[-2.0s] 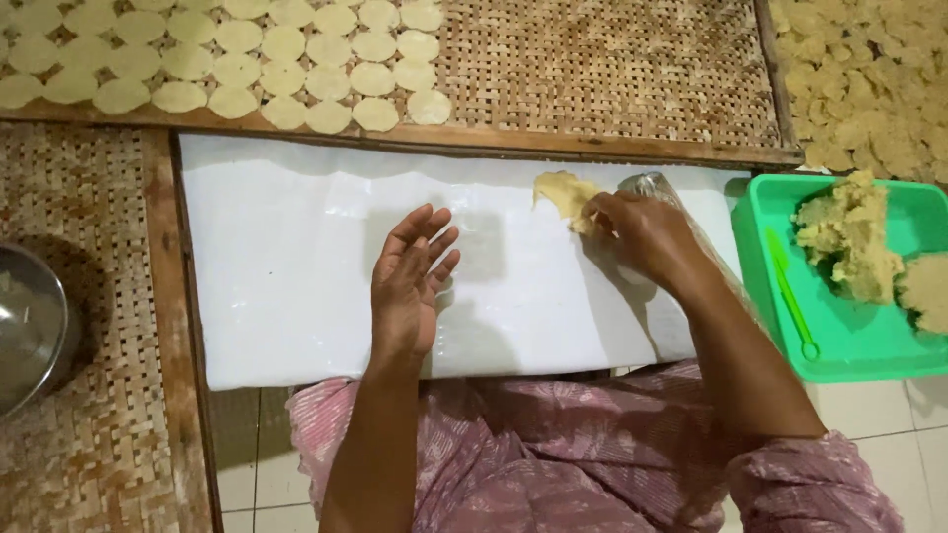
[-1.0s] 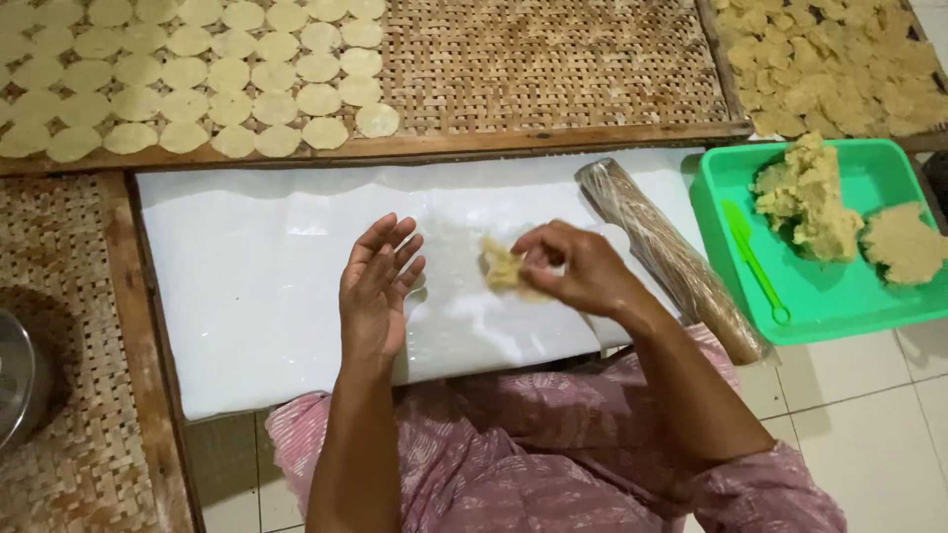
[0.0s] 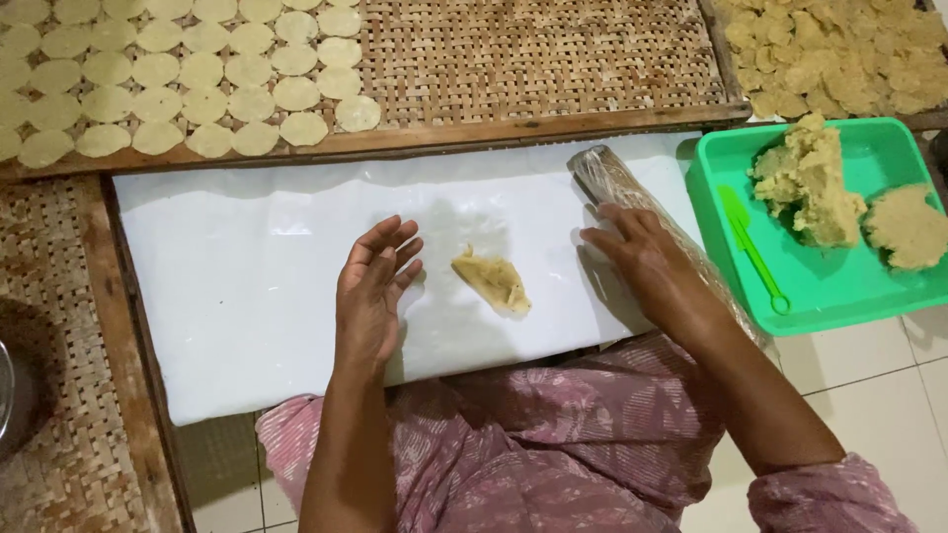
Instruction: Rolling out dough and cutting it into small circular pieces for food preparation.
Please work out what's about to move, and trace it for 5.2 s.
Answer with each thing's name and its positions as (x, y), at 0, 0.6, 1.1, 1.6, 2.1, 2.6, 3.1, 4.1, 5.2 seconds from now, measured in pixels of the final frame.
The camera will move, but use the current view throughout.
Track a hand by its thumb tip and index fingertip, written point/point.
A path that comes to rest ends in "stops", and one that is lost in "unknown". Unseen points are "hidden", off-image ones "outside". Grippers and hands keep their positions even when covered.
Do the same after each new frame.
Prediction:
plastic-wrapped wooden rolling pin: (670, 241) (670, 241) (658, 232) (547, 288) (497, 238) (500, 239) (529, 296) (547, 318) (526, 302)
small translucent plastic cutter cup: hidden (657, 170) (629, 160) stops
left hand: (391, 250)/(395, 223) (401, 253)/(412, 228) (392, 283)/(363, 251) (419, 248)/(389, 197) (461, 212)/(436, 153) (461, 246)/(434, 210) (493, 314)/(459, 271) (497, 355)/(471, 289) (467, 345)/(452, 297)
right hand: (611, 263)/(584, 234) (662, 185)/(652, 142) (648, 250)/(666, 191) (549, 307)/(511, 248) (488, 214)/(476, 172) (491, 228)/(478, 188) (523, 295)/(521, 238) (653, 282)/(652, 286) (592, 315)/(581, 268)

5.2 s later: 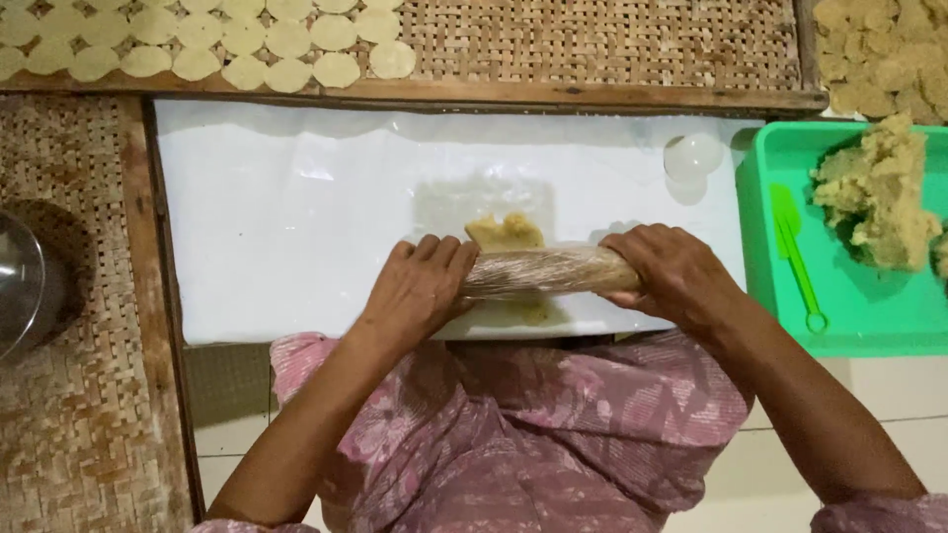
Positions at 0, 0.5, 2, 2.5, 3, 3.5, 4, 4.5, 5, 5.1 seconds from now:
plastic-wrapped wooden rolling pin: (533, 272) (520, 205) (528, 236) (533, 231) (521, 221) (521, 232) (532, 269) (518, 241) (505, 189) (502, 175)
left hand: (472, 303)/(465, 253) (464, 185)/(453, 115) (476, 254)/(454, 209) (483, 213)/(462, 162) (464, 212)/(447, 183) (467, 251)/(449, 205) (476, 301)/(467, 234) (487, 265)/(449, 193) (453, 167)/(438, 96) (446, 149)/(436, 77)
right hand: (607, 297)/(606, 247) (582, 178)/(584, 166) (613, 211)/(604, 171) (600, 191)/(593, 175) (593, 194)/(577, 174) (598, 221)/(592, 183) (600, 296)/(591, 237) (563, 245)/(571, 204) (571, 149)/(554, 125) (567, 129)/(551, 106)

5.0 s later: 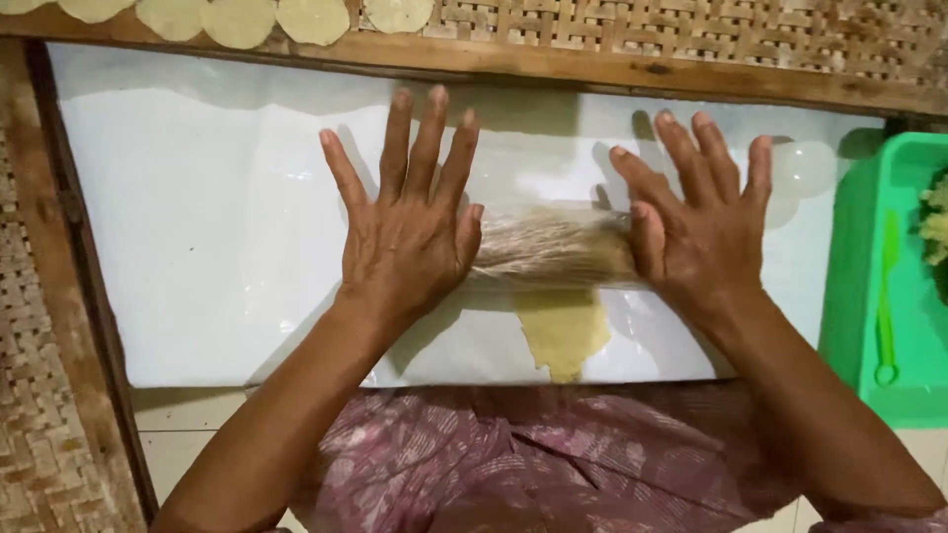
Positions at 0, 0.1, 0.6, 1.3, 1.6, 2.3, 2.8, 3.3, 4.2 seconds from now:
plastic-wrapped wooden rolling pin: (545, 249) (543, 228) (539, 206) (524, 255) (522, 263) (511, 276) (524, 302) (563, 274) (534, 285)
left hand: (477, 207)/(467, 112) (470, 180)/(467, 81) (465, 153)/(464, 51) (460, 256)/(422, 197) (452, 269)/(418, 210) (444, 304)/(416, 242) (468, 324)/(450, 264) (475, 327)/(442, 266) (454, 336)/(422, 275)
right hand: (642, 202)/(622, 158) (642, 172)/(623, 129) (614, 154)/(608, 94) (612, 245)/(605, 194) (603, 259)/(605, 203) (596, 287)/(597, 235) (593, 339)/(613, 276) (574, 362)/(569, 347) (628, 355)/(609, 332)

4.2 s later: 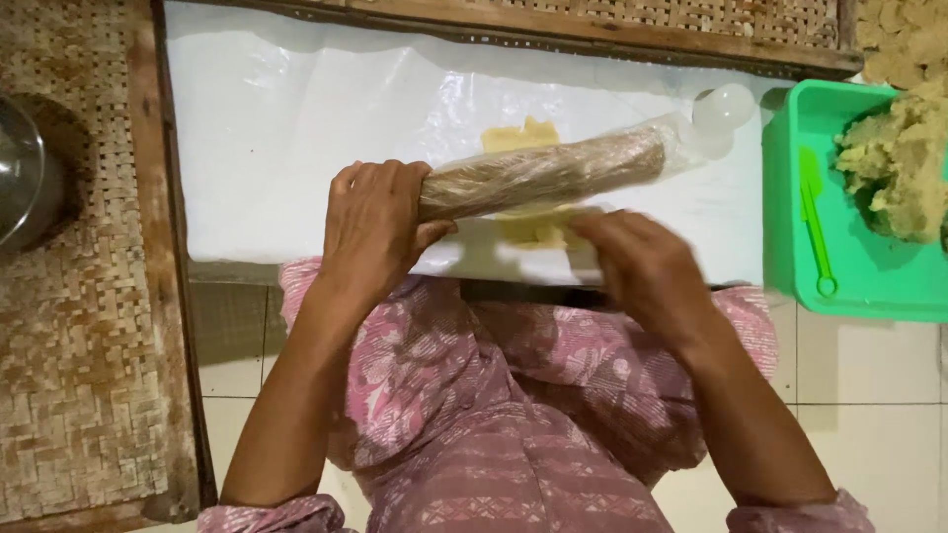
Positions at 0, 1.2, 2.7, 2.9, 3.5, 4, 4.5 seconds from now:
small piece of yellow dough: (529, 181) (529, 181) (529, 181) (529, 181) (529, 181) (524, 191) (520, 146)
plastic-wrapped wooden rolling pin: (515, 181) (519, 195) (531, 179) (525, 135) (528, 148) (535, 154) (533, 158)
left hand: (450, 231)/(424, 169) (467, 181)/(446, 136) (494, 158)/(459, 71) (470, 72)/outside (492, 139)/(463, 83) (492, 135)/(465, 124) (495, 139)/(467, 134)
right hand: (595, 246)/(578, 224) (583, 156)/(571, 119) (575, 154)/(576, 111) (585, 80)/(583, 47) (566, 139)/(568, 84) (538, 255)/(545, 244) (555, 223)/(548, 209)

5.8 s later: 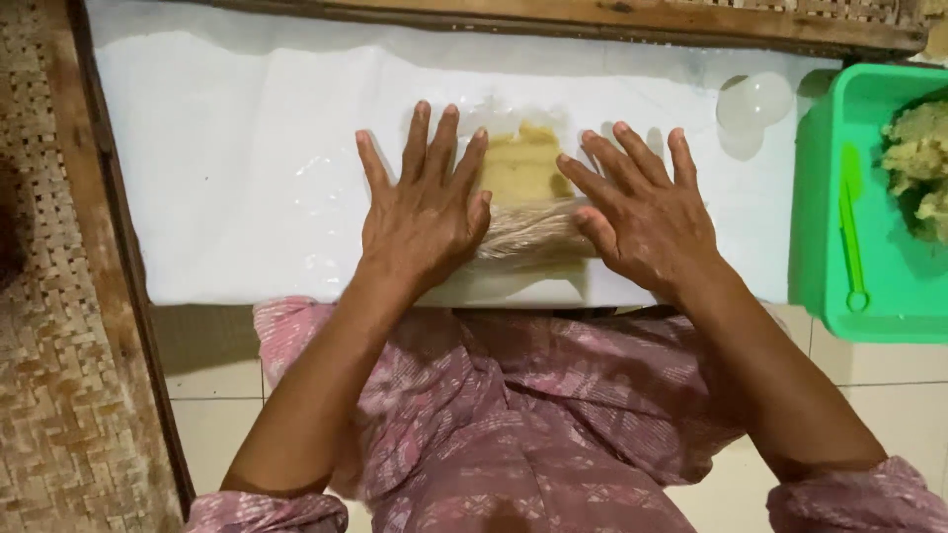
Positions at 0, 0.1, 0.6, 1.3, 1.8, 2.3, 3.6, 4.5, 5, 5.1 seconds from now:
plastic-wrapped wooden rolling pin: (530, 232) (529, 230) (526, 223) (531, 229) (550, 233) (530, 198) (517, 195) (527, 233) (522, 150) (525, 139)
left hand: (480, 192)/(478, 129) (481, 195)/(469, 144) (478, 203)/(458, 151) (495, 226)/(469, 157) (462, 236)/(475, 215) (444, 227)/(454, 198) (405, 206)/(427, 193) (499, 256)/(455, 172) (424, 82)/outside (422, 61)/outside
right hand: (576, 212)/(563, 159) (582, 207)/(569, 160) (593, 197)/(577, 154) (585, 228)/(585, 169) (637, 254)/(629, 197) (619, 217)/(607, 145) (690, 193)/(678, 173) (581, 238)/(591, 170) (606, 79)/(622, 86) (601, 62)/(617, 65)

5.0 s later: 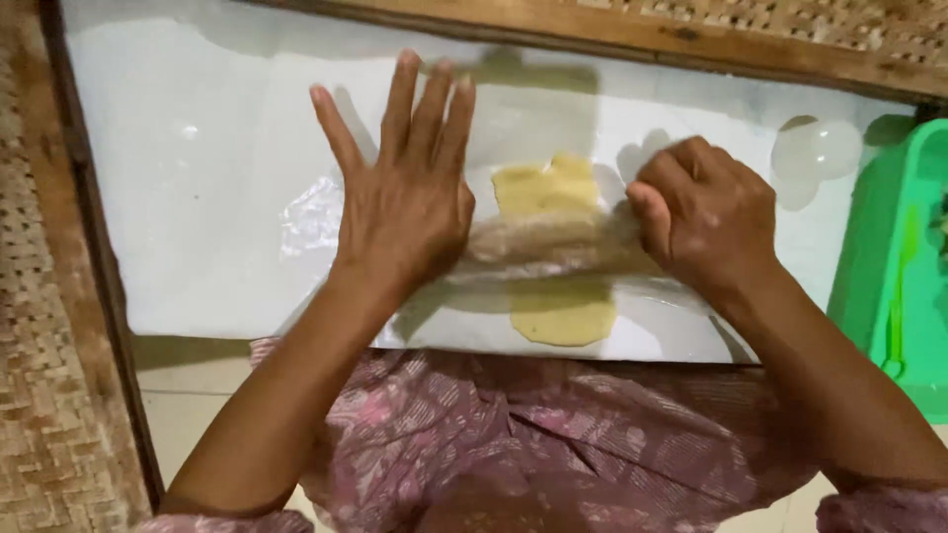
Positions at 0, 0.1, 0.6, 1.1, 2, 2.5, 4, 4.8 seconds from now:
plastic-wrapped wooden rolling pin: (545, 247) (548, 236) (540, 233) (542, 216) (548, 231) (523, 177) (545, 202) (542, 202)
left hand: (453, 176)/(462, 80) (452, 155)/(467, 54) (485, 212)/(466, 154) (490, 223)/(473, 158) (514, 274)/(479, 180) (475, 159)/(453, 72) (509, 232)/(476, 164) (509, 243)/(484, 176)
right hand: (633, 186)/(648, 192) (630, 170)/(644, 170) (624, 190)/(601, 153) (629, 215)/(622, 162) (606, 245)/(617, 187) (602, 125)/(607, 136) (634, 154)/(612, 127) (636, 170)/(617, 143)

